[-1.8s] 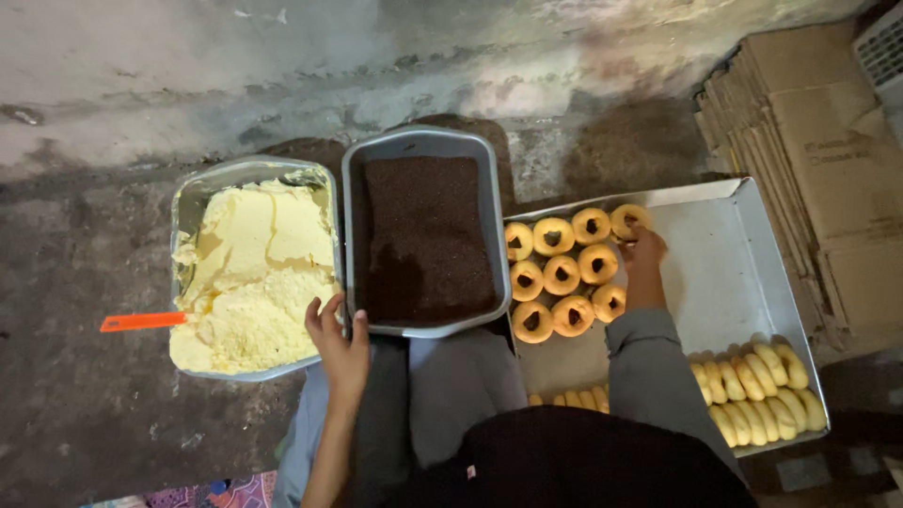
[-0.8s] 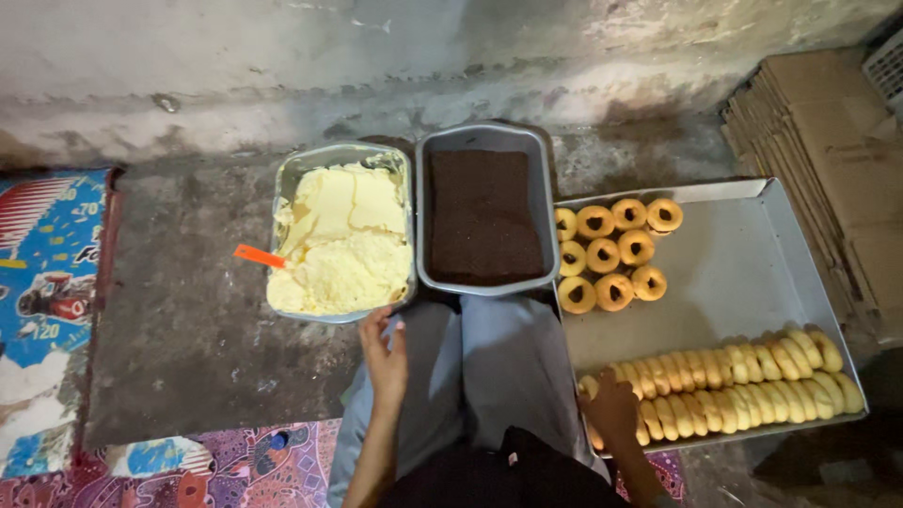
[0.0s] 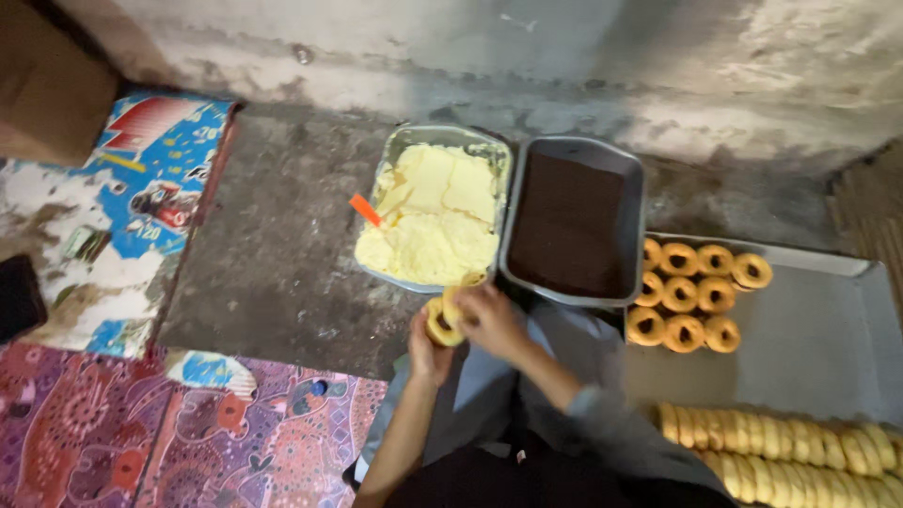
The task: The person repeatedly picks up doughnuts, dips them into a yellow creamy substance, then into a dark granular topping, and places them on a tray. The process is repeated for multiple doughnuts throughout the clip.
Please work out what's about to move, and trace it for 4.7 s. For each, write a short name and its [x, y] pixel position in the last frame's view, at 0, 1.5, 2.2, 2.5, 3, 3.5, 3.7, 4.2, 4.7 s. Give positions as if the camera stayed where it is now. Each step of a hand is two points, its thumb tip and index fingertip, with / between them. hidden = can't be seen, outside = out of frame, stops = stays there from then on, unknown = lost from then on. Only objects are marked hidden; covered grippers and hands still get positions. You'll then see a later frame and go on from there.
golden ring doughnut: [456, 306] [454, 279] [584, 269] [593, 274] [566, 253] [784, 332] [769, 330] [743, 309] [743, 309]
golden ring doughnut: [442, 323] [430, 299] [552, 262] [554, 256] [566, 257] hidden hidden hidden hidden
golden ring doughnut: hidden hidden hidden hidden hidden [689, 437] [689, 437] [689, 437] [682, 420]
left hand: [421, 310]/[440, 301] [403, 295]/[427, 284] [553, 268]/[547, 269] [555, 258]/[547, 257] [556, 247]/[573, 245] [559, 270]/[547, 245] [535, 288]/[526, 268] [508, 309]/[503, 292] [503, 332]/[498, 318]
right hand: [460, 321]/[458, 300] [448, 319]/[440, 304] [600, 267]/[599, 258] [629, 269]/[619, 261] [600, 250]/[617, 233] [815, 321]/[816, 320] [796, 319]/[796, 317] [713, 355]/[768, 357] [679, 411]/[711, 410]

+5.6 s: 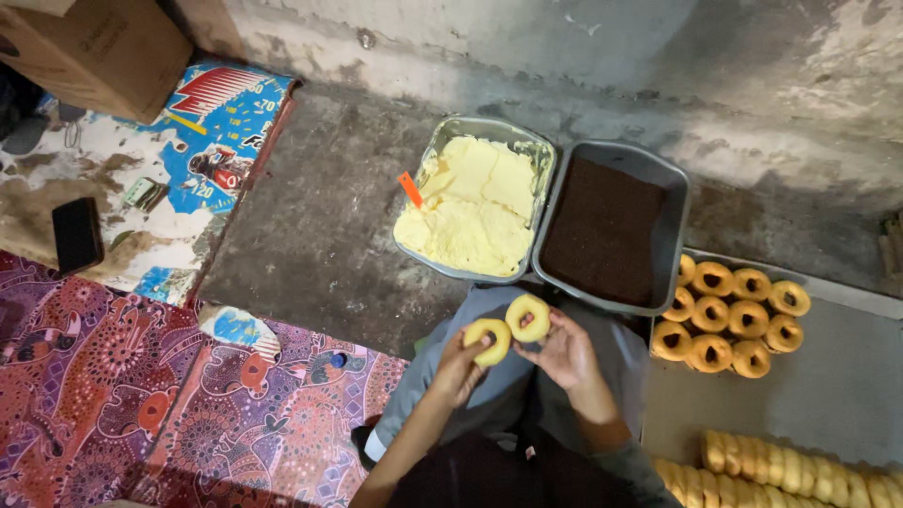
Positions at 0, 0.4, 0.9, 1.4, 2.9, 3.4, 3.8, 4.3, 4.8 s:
golden ring doughnut: [528, 317] [479, 314] [486, 216] [488, 225] [606, 275] [639, 270] [598, 241] [795, 345] [804, 376]
golden ring doughnut: [487, 341] [461, 323] [434, 282] [435, 272] [577, 269] [593, 236] [596, 242] hidden hidden
left hand: [486, 334]/[484, 324] [440, 305]/[464, 307] [412, 279]/[429, 268] [413, 268]/[430, 259] [571, 266]/[574, 272] [582, 240]/[585, 244] [582, 246]/[596, 240] [577, 172]/[511, 147] [474, 330]/[470, 306]
right hand: [556, 316]/[541, 305] [486, 337]/[487, 316] [482, 225]/[477, 213] [483, 233]/[476, 221] [614, 274]/[612, 265] [664, 270]/[656, 258] [628, 244]/[640, 224] [830, 351]/[816, 341] [828, 367]/[821, 368]

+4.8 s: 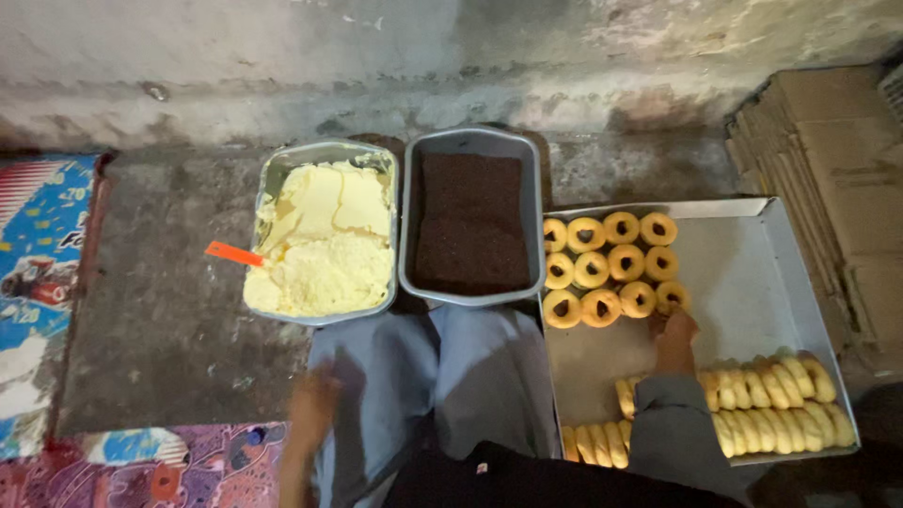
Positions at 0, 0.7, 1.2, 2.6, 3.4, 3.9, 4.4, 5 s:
golden ring doughnut: hidden hidden [614, 384] [332, 250] [312, 299] [331, 266] [378, 253] [494, 250]
golden ring doughnut: [625, 397] [610, 390] [599, 386] [311, 335] [313, 318] [308, 321] [354, 302] [444, 242]
left hand: [341, 377]/[331, 353] [383, 375]/[348, 344] [380, 379]/[345, 348] [271, 328]/[297, 323] [277, 318]/[302, 300] [281, 329]/[296, 309] [326, 305]/[345, 288] [441, 247]/[439, 245]
right hand: [679, 289]/[677, 289] [587, 388]/[631, 366] [590, 379]/[623, 361] [319, 272]/[309, 262] [298, 321]/[288, 309] [321, 291]/[307, 282] [374, 263]/[370, 249] [511, 246]/[504, 236]

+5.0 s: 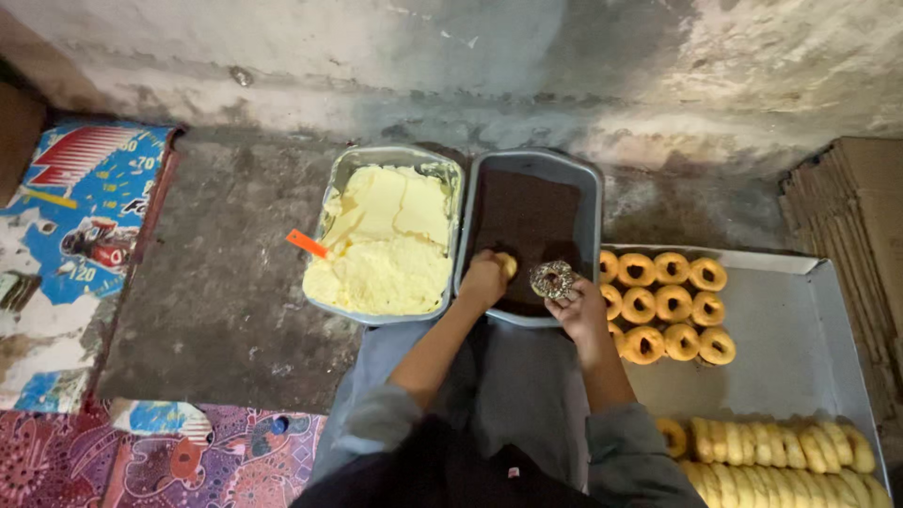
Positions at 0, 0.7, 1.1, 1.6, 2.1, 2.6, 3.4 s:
golden ring doughnut: [553, 281] [569, 289] [626, 390] [613, 383] stops
golden ring doughnut: [504, 265] [556, 294] hidden hidden hidden hidden hidden
golden ring doughnut: [669, 437] [669, 437] [669, 437] [669, 437] [643, 434] [639, 429] [458, 355]
golden ring doughnut: [703, 439] [703, 439] [703, 439] [703, 439] [703, 439] [693, 442] [485, 336]
left hand: [504, 272]/[500, 268] [527, 283]/[529, 277] [489, 303]/[479, 284] [446, 341]/[450, 334] [478, 361]/[483, 358] [470, 359]/[476, 356] [435, 341]/[459, 333]
right hand: [576, 281]/[569, 270] [590, 297]/[582, 286] [634, 381]/[639, 388] [679, 436]/[711, 452] [644, 430]/[674, 432] [644, 431]/[676, 427] [482, 364]/[488, 341]

